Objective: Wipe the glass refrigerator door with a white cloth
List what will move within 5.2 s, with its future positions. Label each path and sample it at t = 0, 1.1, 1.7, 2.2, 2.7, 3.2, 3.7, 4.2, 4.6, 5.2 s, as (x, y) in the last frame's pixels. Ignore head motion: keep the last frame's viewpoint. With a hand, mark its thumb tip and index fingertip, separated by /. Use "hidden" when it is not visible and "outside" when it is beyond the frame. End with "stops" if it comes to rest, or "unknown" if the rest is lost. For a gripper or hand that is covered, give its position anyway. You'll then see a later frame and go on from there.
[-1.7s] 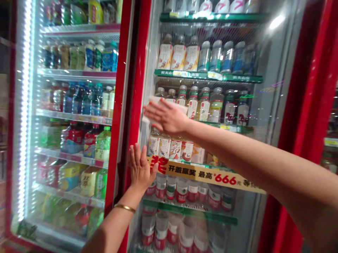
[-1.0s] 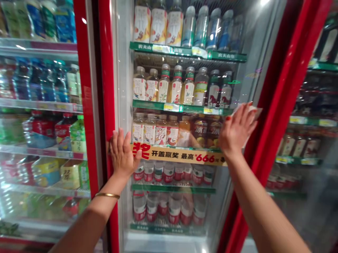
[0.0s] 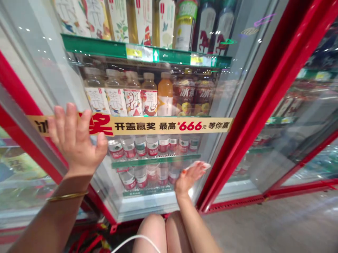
white cloth: (196, 169) (158, 170) (171, 167) (172, 156) (157, 150) (129, 137) (127, 133) (157, 141) (171, 154) (226, 121)
left hand: (103, 135)/(86, 112) (123, 172)/(118, 162) (122, 171)/(117, 162) (122, 171)/(117, 162) (119, 177)/(110, 170) (121, 179)/(114, 172) (122, 179)/(115, 171) (120, 178)/(113, 170) (129, 156)/(117, 144) (126, 157)/(115, 147)
right hand: (176, 174)/(182, 160) (151, 179)/(139, 172) (160, 174)/(150, 166) (158, 166)/(149, 156) (145, 165)/(129, 157) (117, 156)/(93, 147) (112, 152)/(89, 140) (148, 149)/(133, 137) (162, 161)/(149, 155) (201, 134)/(215, 118)

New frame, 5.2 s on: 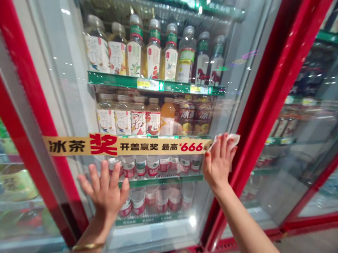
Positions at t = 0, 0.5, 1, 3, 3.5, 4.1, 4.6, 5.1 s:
white cloth: (224, 143) (225, 136) (221, 132) (189, 185) (201, 149) (177, 152) (149, 151) (109, 158)
left hand: (125, 177)/(116, 166) (123, 178)/(115, 167) (124, 177)/(116, 166) outside (92, 209)/(101, 187) (120, 155)/(117, 137) (159, 175)/(158, 153) (135, 177)/(126, 157)
right hand: (201, 154)/(214, 140) (204, 147)/(217, 131) (200, 142)/(213, 124) (180, 197)/(174, 182) (181, 160)/(189, 143) (166, 162)/(165, 142) (186, 167)/(202, 146) (194, 160)/(202, 145)

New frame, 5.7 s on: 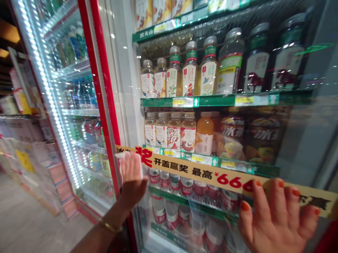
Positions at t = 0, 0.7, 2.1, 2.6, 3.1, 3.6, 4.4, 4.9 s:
white cloth: (128, 163) (165, 164) (207, 172) (224, 125) (280, 53) (134, 153) (148, 184) (143, 168)
left hand: (153, 176)/(145, 156) (174, 190)/(183, 165) (218, 173)/(213, 138) (252, 171)/(283, 150) (323, 119)/outside (157, 165)/(153, 149) (165, 194)/(164, 178) unknown
right hand: (243, 200)/(259, 183) (245, 209)/(261, 193) (240, 205)/(259, 196) (247, 203)/(284, 199) (261, 214)/(321, 231) (249, 210)/(268, 200) (210, 205)/(217, 191) (210, 204)/(216, 183)

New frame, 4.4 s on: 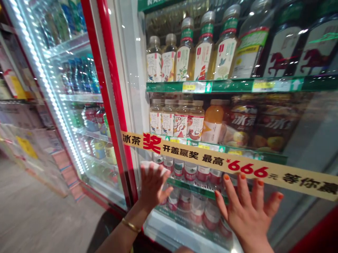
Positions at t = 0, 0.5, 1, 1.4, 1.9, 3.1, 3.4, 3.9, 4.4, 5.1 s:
white cloth: (154, 172) (149, 157) (143, 140) (144, 147) (179, 172) (179, 136) (185, 166) (192, 154) (144, 155) (174, 190)
right hand: (215, 191)/(225, 178) (215, 190)/(222, 171) (215, 187)/(223, 170) (214, 190)/(221, 173) (216, 191)/(229, 179) (248, 203)/(274, 195) (253, 209)/(277, 202) (261, 219)/(290, 209) (255, 211)/(272, 199) (250, 206)/(269, 196)

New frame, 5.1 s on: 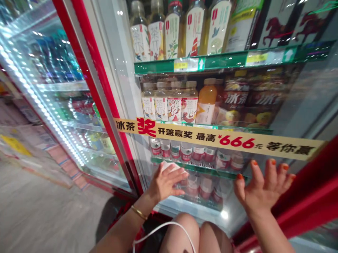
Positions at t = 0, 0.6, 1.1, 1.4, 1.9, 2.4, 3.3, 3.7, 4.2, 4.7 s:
white cloth: (172, 171) (152, 153) (157, 141) (190, 168) (194, 165) (199, 166) (303, 162) (319, 159) (318, 147) (327, 143)
left hand: (184, 189)/(185, 172) (172, 160)/(164, 140) (182, 155)/(172, 135) (208, 190)/(211, 173) (215, 188)/(222, 171) (219, 184)/(228, 171) (167, 156)/(164, 144) (167, 152)/(160, 138) stops
right hand: (237, 175)/(253, 163) (233, 174)/(249, 163) (234, 174)/(251, 164) (233, 174)/(250, 164) (234, 175)/(250, 164) (251, 189)/(274, 183) (231, 159)/(266, 151) (263, 176)/(293, 152) (269, 156)/(308, 141) (250, 156)/(299, 141)

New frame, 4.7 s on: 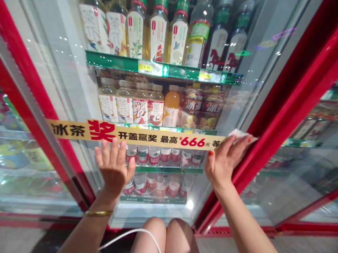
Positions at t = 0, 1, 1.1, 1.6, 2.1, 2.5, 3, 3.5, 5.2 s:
white cloth: (239, 141) (202, 127) (182, 151) (177, 167) (177, 183) (172, 187) (177, 184) (175, 170) (205, 174)
left hand: (132, 160)/(122, 143) (132, 159)/(121, 145) (132, 159)/(121, 146) (130, 162)/(119, 149) (128, 168)/(118, 156) (128, 168)/(116, 155) (127, 168)/(116, 156) (128, 167)/(117, 156) (124, 172)/(114, 159)
right hand: (202, 154)/(226, 140) (177, 145)/(183, 124) (162, 171)/(157, 154) (160, 183)/(153, 171) (163, 194)/(154, 184) (161, 196)/(153, 185) (164, 190)/(155, 182) (158, 180)/(151, 169) (189, 175)/(193, 166)

